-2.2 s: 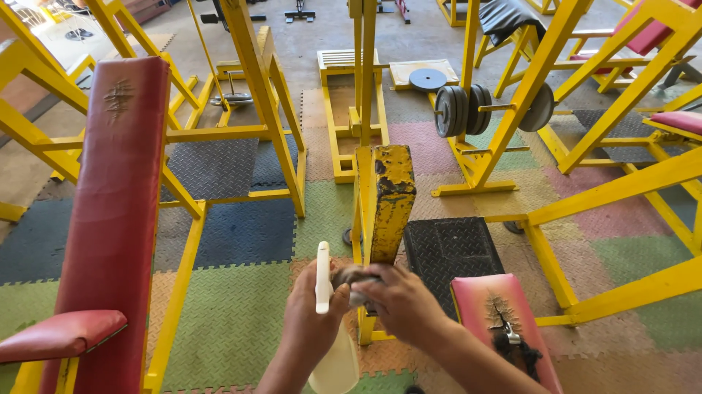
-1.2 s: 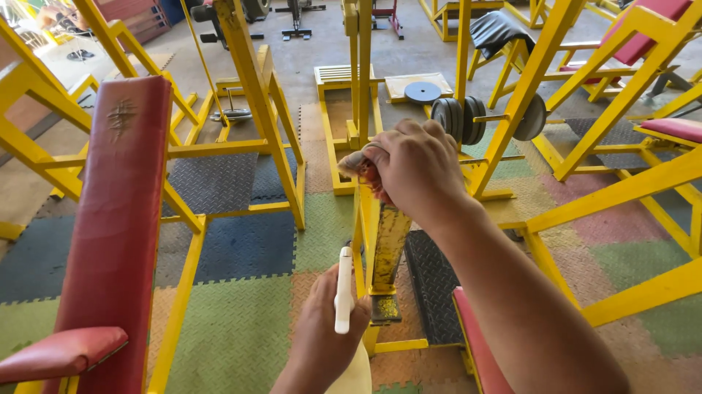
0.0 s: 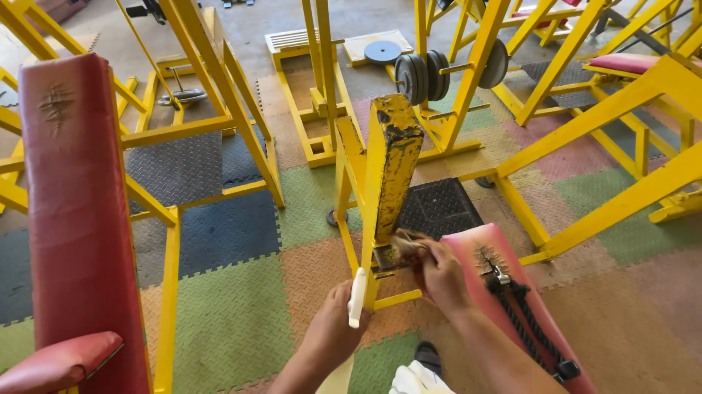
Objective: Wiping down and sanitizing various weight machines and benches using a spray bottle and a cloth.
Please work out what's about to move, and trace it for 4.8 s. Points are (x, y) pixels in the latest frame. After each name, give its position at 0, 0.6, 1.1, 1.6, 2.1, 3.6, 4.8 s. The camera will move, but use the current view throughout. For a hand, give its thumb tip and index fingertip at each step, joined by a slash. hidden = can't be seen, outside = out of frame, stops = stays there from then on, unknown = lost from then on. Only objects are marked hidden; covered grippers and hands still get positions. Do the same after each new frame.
pale yellow spray bottle with white trigger: (350, 334) (350, 352) (368, 344) (348, 357) (341, 354) (407, 269) (315, 217)
gray and orange cleaning cloth: (408, 246) (405, 276) (414, 294) (357, 277) (423, 266) (497, 189) (385, 163)
left hand: (365, 311)/(356, 283) (368, 324)/(360, 303) (388, 308)/(383, 314) (364, 322)/(358, 317) (360, 318)/(355, 311) (430, 245)/(425, 214) (342, 207)/(353, 184)
right hand: (420, 251)/(414, 245) (407, 267)/(400, 273) (422, 292)/(418, 290) (366, 291)/(363, 276) (423, 258)/(427, 252) (533, 175)/(519, 163) (393, 172)/(419, 148)

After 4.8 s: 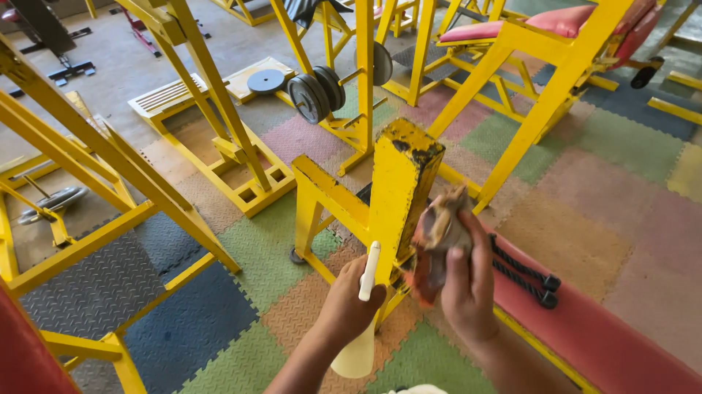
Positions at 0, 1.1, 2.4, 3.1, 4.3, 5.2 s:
pale yellow spray bottle with white trigger: (359, 320) (226, 279) (253, 229) (220, 186) (213, 186) (236, 187)
gray and orange cleaning cloth: (438, 243) (258, 224) (301, 224) (310, 197) (303, 207) (314, 196)
left hand: (381, 293)/(376, 262) (261, 259)/(268, 240) (282, 220)/(288, 216) (243, 179)/(257, 175) (235, 180)/(252, 172) (257, 184)/(268, 178)
right hand: (456, 250)/(463, 214) (264, 234)/(276, 211) (314, 217)/(329, 205) (306, 199)/(320, 194) (297, 215)/(295, 208) (304, 212)/(318, 193)

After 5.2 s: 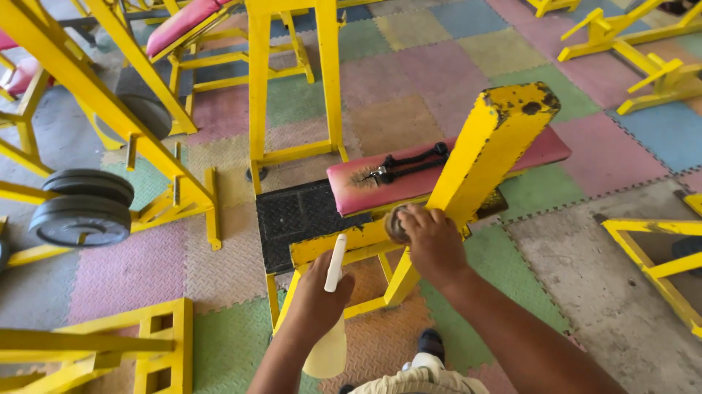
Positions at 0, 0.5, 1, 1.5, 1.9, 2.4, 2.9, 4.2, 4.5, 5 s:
pale yellow spray bottle with white trigger: (328, 312) (360, 302) (395, 296) (406, 292) (410, 295) (413, 304) (388, 313) (311, 341) (351, 322) (391, 291)
gray and orange cleaning cloth: (397, 224) (436, 205) (444, 233) (489, 158) (481, 222) (512, 165) (468, 230) (352, 254) (427, 248) (423, 238)
left hand: (348, 279)/(338, 265) (383, 276)/(374, 252) (421, 271)/(414, 251) (430, 270)/(422, 240) (436, 270)/(427, 244) (439, 279)/(430, 247) (410, 288)/(402, 256) (327, 319)/(313, 289) (371, 302)/(358, 271) (408, 277)/(399, 247)
right hand: (408, 244)/(399, 218) (453, 231)/(441, 211) (450, 243)/(445, 237) (488, 177)/(515, 145) (479, 246)/(476, 223) (520, 163)/(536, 126) (463, 239)/(496, 214) (359, 274)/(332, 267) (432, 268)/(415, 255) (441, 232)/(431, 226)

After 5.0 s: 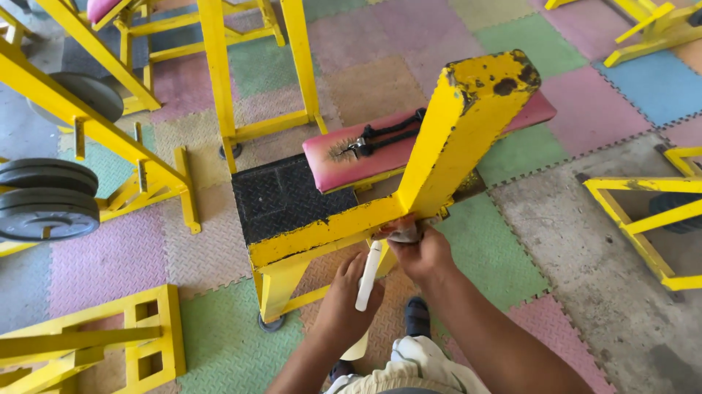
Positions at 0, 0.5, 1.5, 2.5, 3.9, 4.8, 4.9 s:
pale yellow spray bottle with white trigger: (362, 303) (352, 296) (256, 345) (337, 319) (378, 295) (359, 283) (359, 286)
gray and orange cleaning cloth: (401, 230) (406, 241) (282, 246) (450, 163) (432, 240) (474, 144) (463, 158)
left hand: (380, 286)/(370, 252) (370, 277)/(362, 247) (269, 310)/(246, 281) (359, 295)/(347, 251) (405, 275)/(392, 233) (376, 252)/(356, 221) (376, 252)/(354, 220)
right hand: (421, 223)/(409, 217) (422, 224)/(419, 228) (283, 271)/(271, 250) (411, 171)/(407, 129) (439, 257)/(434, 237) (419, 184)/(418, 142) (411, 198)/(412, 155)

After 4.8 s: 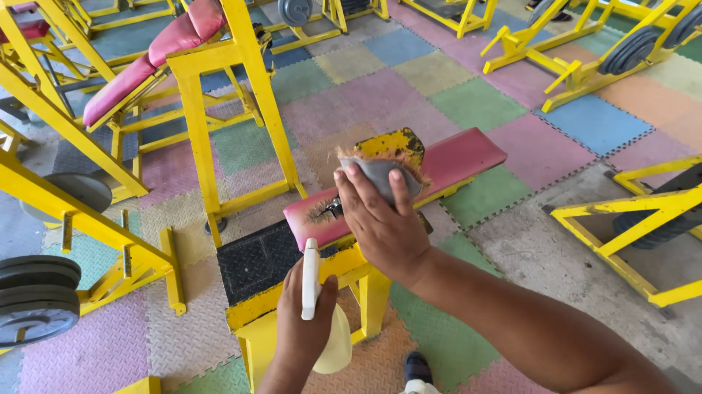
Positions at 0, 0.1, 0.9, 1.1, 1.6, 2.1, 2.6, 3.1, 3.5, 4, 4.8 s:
pale yellow spray bottle with white trigger: (320, 312) (320, 315) (253, 355) (237, 360) (323, 334) (318, 331) (248, 390) outside outside outside outside
gray and orange cleaning cloth: (384, 177) (383, 190) (277, 291) (253, 292) (396, 273) (396, 224) (322, 271) (287, 305) (401, 267) (311, 266) (337, 280)
left hand: (332, 281)/(311, 256) (332, 281)/(310, 257) (255, 320)/(234, 302) (241, 323)/(218, 310) (335, 307)/(314, 277) (331, 299)/(309, 274) (258, 349)/(235, 328) (241, 369)/(220, 344) (259, 374)/(237, 346) outside/(201, 370) (281, 392)/(262, 355)
right hand: (349, 214)/(342, 182) (348, 227)/(344, 193) (280, 310)/(265, 287) (265, 329)/(238, 314) (406, 298)/(399, 270) (391, 232)/(410, 214) (320, 292)/(317, 273) (299, 327)/(285, 328) (409, 279)/(402, 275) (308, 281)/(309, 269) (359, 301)/(338, 286)

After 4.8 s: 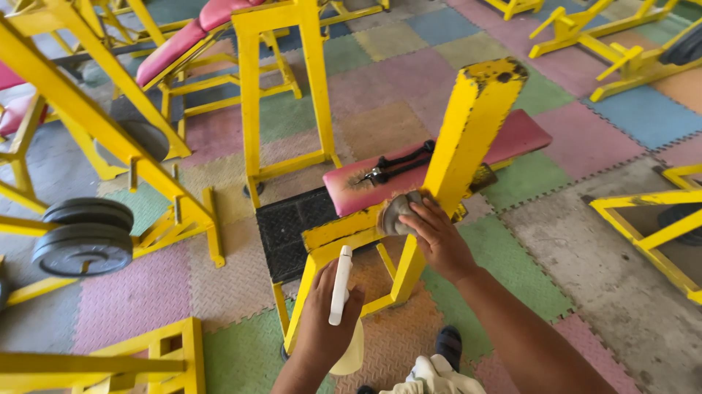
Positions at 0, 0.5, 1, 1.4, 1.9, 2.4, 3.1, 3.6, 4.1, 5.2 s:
pale yellow spray bottle with white trigger: (341, 315) (394, 269) (407, 244) (383, 258) (330, 302) (275, 347) (268, 342) (254, 333) (267, 320) (271, 328)
gray and orange cleaning cloth: (400, 213) (466, 110) (434, 201) (404, 222) (383, 218) (339, 209) (307, 248) (281, 272) (287, 242) (291, 244)
left hand: (359, 291)/(342, 260) (412, 245)/(402, 214) (423, 226)/(412, 196) (401, 235)/(385, 209) (344, 272)/(323, 246) (289, 315)/(268, 292) (278, 316)/(260, 299) (264, 322)/(249, 310) (277, 313)/(263, 299) (283, 309)/(262, 290)
right hand: (419, 235)/(402, 218) (475, 142)/(474, 117) (438, 228)/(429, 205) (428, 237)/(413, 218) (399, 225)/(395, 210) (333, 239)/(328, 212) (320, 263)/(296, 259) (280, 293)/(281, 284) (282, 268)/(281, 254) (296, 273)/(298, 264)

